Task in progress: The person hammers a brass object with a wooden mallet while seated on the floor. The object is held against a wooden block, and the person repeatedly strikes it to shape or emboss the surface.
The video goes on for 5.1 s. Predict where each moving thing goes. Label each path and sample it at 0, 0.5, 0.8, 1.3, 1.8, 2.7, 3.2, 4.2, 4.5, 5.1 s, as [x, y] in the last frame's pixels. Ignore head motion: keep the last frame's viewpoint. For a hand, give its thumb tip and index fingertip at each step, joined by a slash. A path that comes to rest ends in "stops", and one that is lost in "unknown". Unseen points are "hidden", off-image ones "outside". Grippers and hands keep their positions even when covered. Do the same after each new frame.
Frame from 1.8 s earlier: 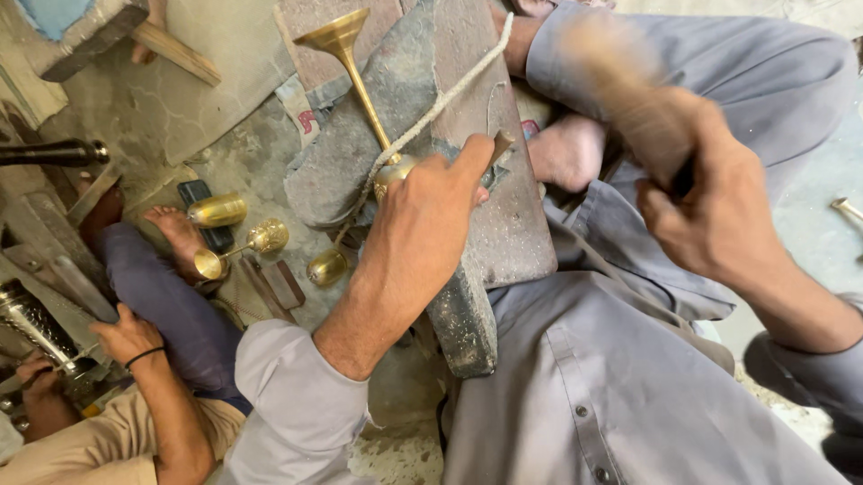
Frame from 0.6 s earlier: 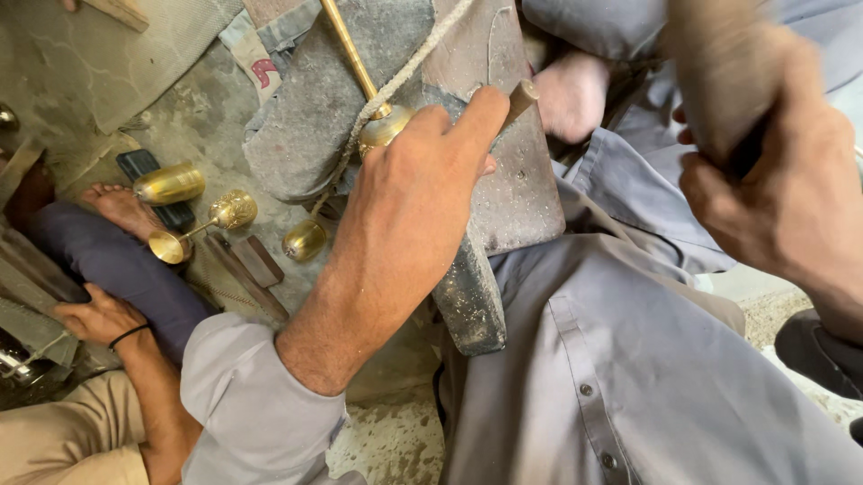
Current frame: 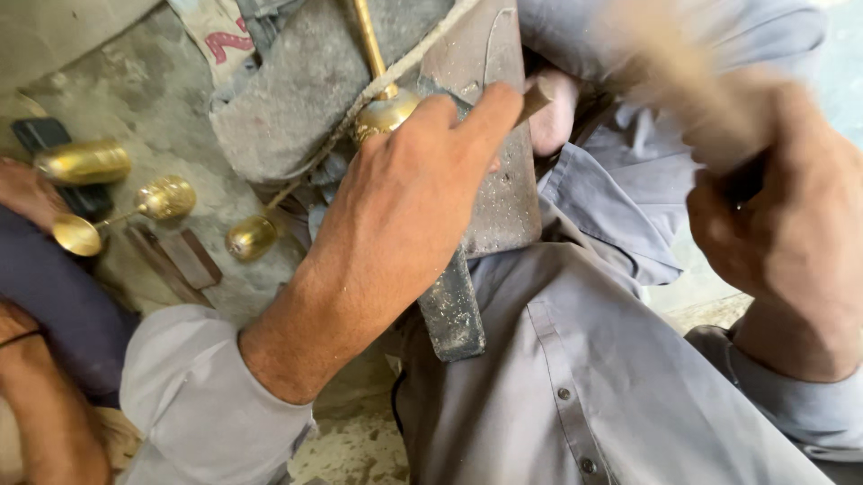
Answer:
wooden mallet: [701, 94] [794, 83] [781, 38] [731, 77] [698, 102] [638, 156] hidden hidden outside outside
metal chisel: [529, 105] [511, 105] [369, 144] [25, 431] [180, 316] [524, 142] [496, 347] [361, 244] [546, 197] [607, 171]
engraved brass goblet: [386, 110] [386, 110] [386, 110] [386, 110] [386, 110] [386, 110] [412, 78] [454, 130] stops
left hand: [485, 148]/[499, 111] [459, 138]/[478, 95] [375, 191]/[351, 142] [39, 432]/[1, 436] [183, 290]/[172, 294] [516, 185]/[516, 116] [505, 334]/[514, 320] [374, 259]/[347, 232] [504, 171]/[539, 123] [549, 172]/[573, 114]
right hand: [705, 168]/[719, 111] [729, 150]/[727, 80] [739, 169]/[747, 131] [678, 124]/[681, 137] [669, 154]/[710, 121] [679, 169]/[651, 122] [418, 173]/[434, 147] [677, 222]/[684, 181] [825, 224]/outside outside

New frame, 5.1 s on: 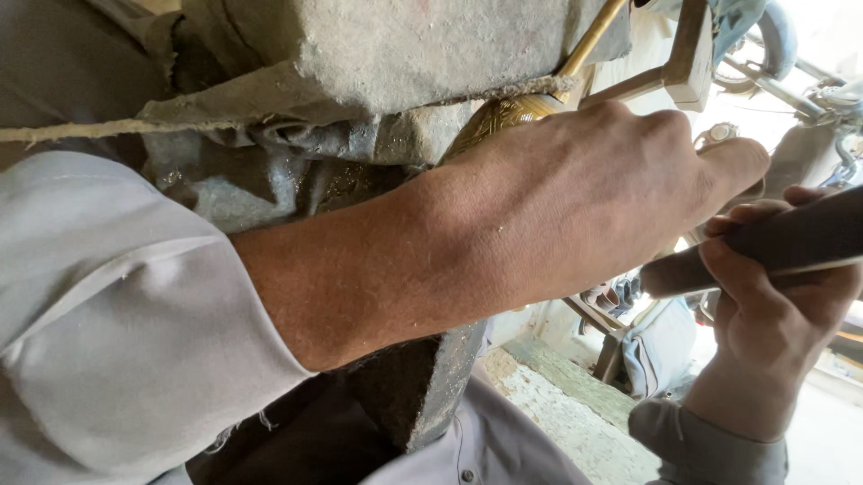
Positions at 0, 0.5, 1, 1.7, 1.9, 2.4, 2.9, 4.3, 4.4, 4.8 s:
wooden mallet: [769, 245] [797, 205] [793, 217] [784, 219] [749, 218] [686, 251] [657, 241] [635, 275] [645, 275] [631, 256]
metal chisel: [744, 193] [738, 193] [733, 193] [717, 190] [699, 196] [677, 207] [670, 207] [663, 223] [666, 227] [611, 140]
left hand: [674, 185]/[696, 152] [651, 174]/[669, 146] [643, 178]/[666, 160] [633, 177]/[636, 171] [633, 179]/[642, 173] [622, 208]/[649, 185] [619, 209]/[642, 191] [611, 207]/[627, 200] [613, 212]/[629, 206] [608, 201]/[615, 154]
right hand: [732, 251]/[796, 208] [713, 245]/[724, 225] [706, 250]/[719, 226] [684, 256]/[709, 228] [687, 266]/[708, 234] [651, 251]/[678, 218] [622, 266]/[637, 241] [599, 280]/[604, 284] [599, 283]/[603, 289] [592, 269]/[597, 282]

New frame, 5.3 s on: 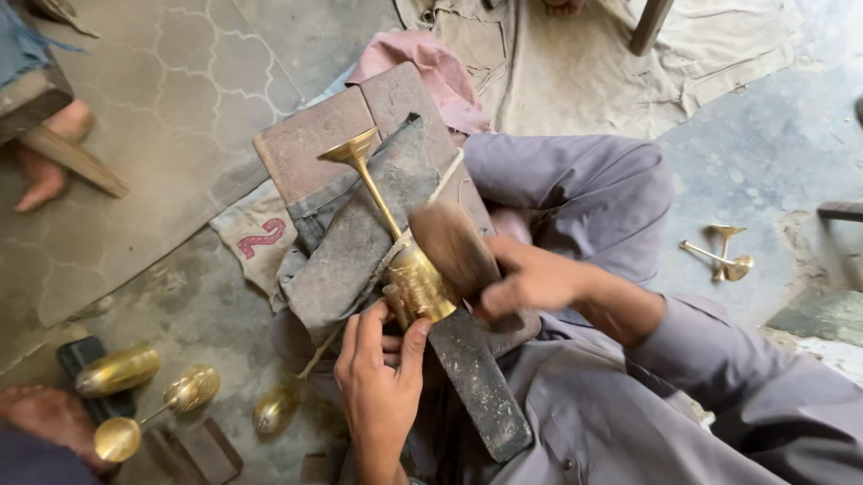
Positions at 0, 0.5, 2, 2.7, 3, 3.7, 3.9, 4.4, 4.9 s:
wooden mallet: [461, 259] [561, 197] [589, 158] [560, 192] [557, 191] [587, 198] [578, 197] [592, 203] [619, 191]
metal chisel: [395, 307] [408, 296] [490, 211] [487, 219] [493, 221] [497, 225] [498, 226] [501, 239] [502, 241]
left hand: [423, 319]/[393, 303] [448, 292]/[408, 272] [482, 245]/[474, 225] [469, 251]/[466, 234] [464, 254]/[463, 238] [466, 262]/[466, 237] [467, 266]/[469, 236] [493, 261]/[482, 232] [466, 269]/[468, 248]
right hand: [477, 315]/[456, 302] [565, 266]/[561, 185] [605, 221]/[606, 173] [598, 227]/[589, 184] [601, 235]/[591, 200] [601, 243]/[598, 205] [616, 232]/[603, 200] [599, 247]/[602, 212] [606, 251]/[621, 213]

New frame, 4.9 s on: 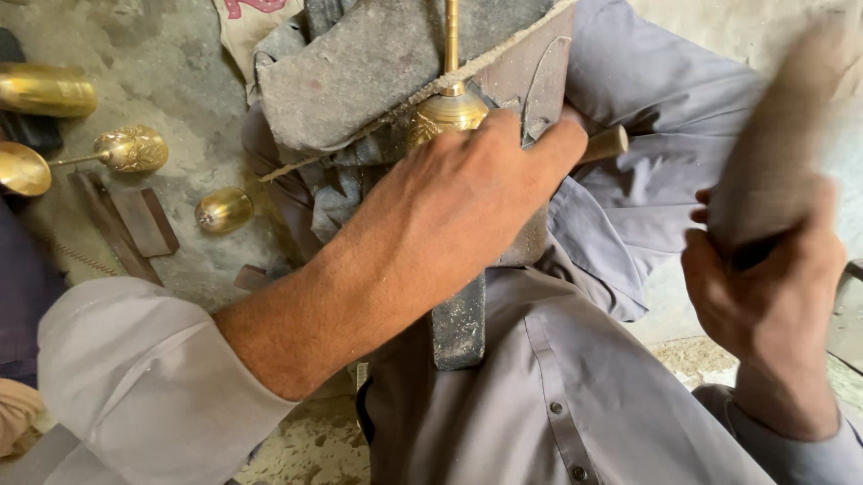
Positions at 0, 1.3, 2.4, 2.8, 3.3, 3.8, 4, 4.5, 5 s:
wooden mallet: [775, 155] [795, 174] outside outside outside outside outside outside outside
metal chisel: [597, 145] [602, 156] [580, 159] [576, 171] [559, 184] [548, 184] [529, 202] [532, 197] [527, 203]
left hand: [525, 163]/[543, 134] [517, 165]/[530, 154] [518, 165]/[526, 158] [508, 170]/[526, 163] [494, 169]/[520, 158] [496, 173]/[512, 164] [480, 177]/[508, 168] [484, 174]/[519, 159] [485, 186]/[512, 171]
right hand: [695, 225]/[755, 185] [755, 239]/[798, 200] [787, 234]/[842, 190] [805, 226]/outside [843, 211]/outside outside outside outside outside

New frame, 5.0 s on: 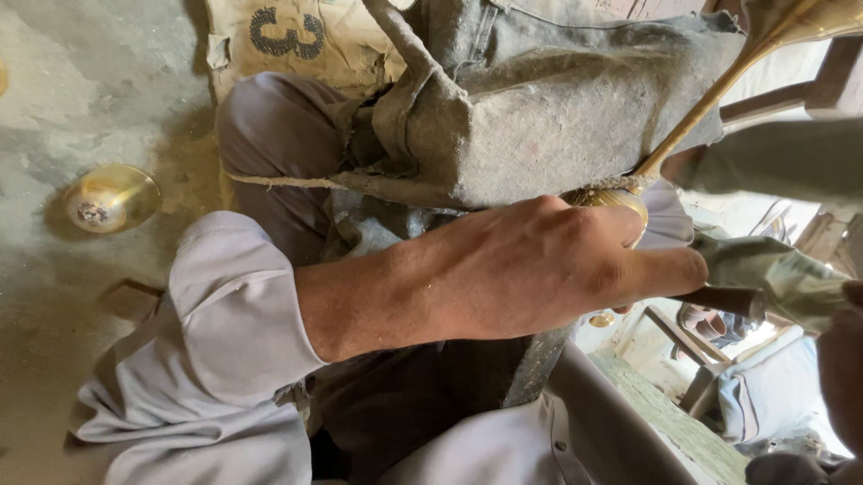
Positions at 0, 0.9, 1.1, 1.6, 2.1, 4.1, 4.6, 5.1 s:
wooden mallet: [769, 258] [656, 191] [654, 200] [698, 209] [710, 231] hidden hidden hidden
metal chisel: [721, 299] [580, 227] [593, 236] [728, 205] [715, 195] [750, 231] [738, 238] [730, 243]
engraved brass goblet: [614, 202] [607, 181] [635, 188] stops
left hand: [647, 265]/[698, 263] [593, 257]/[586, 232] [614, 260]/[601, 233] [697, 233]/[738, 198] [680, 225]/[726, 191] [712, 261]/[757, 235] [709, 266]/[748, 233] [702, 268]/[744, 234]
right hand: [811, 337]/[823, 313] [629, 284]/[606, 209] [624, 272]/[629, 209] [664, 261]/[724, 214] [691, 268]/[747, 228] unknown

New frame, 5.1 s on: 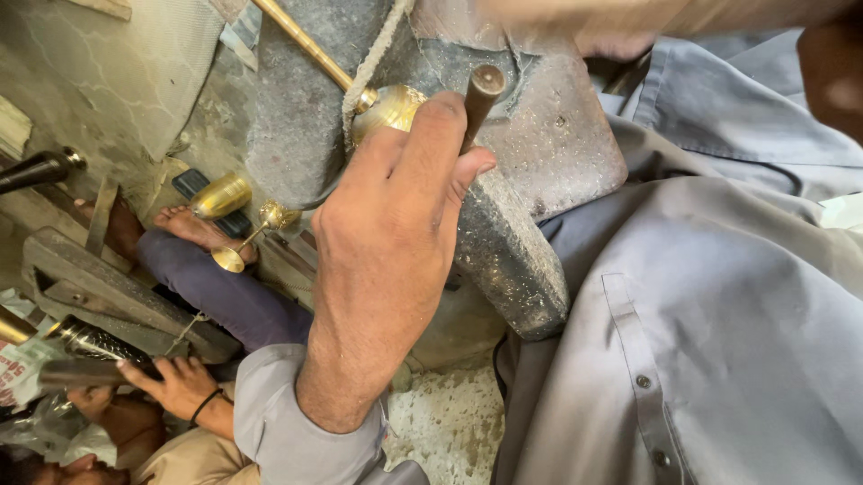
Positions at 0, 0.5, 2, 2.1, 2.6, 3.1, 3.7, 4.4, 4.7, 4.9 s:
metal chisel: [477, 108] [450, 127] [338, 147] [324, 149] [438, 150] [452, 141] [443, 143] [449, 134] [458, 128] [455, 137]
left hand: [486, 161]/[454, 101] [456, 160]/[434, 109] [373, 159]/[348, 138] [372, 163]/[342, 135] [470, 179]/[422, 124] [475, 174]/[437, 125] [470, 163]/[432, 102] [479, 157]/[439, 113] [476, 156]/[440, 106] [472, 164]/[435, 118]

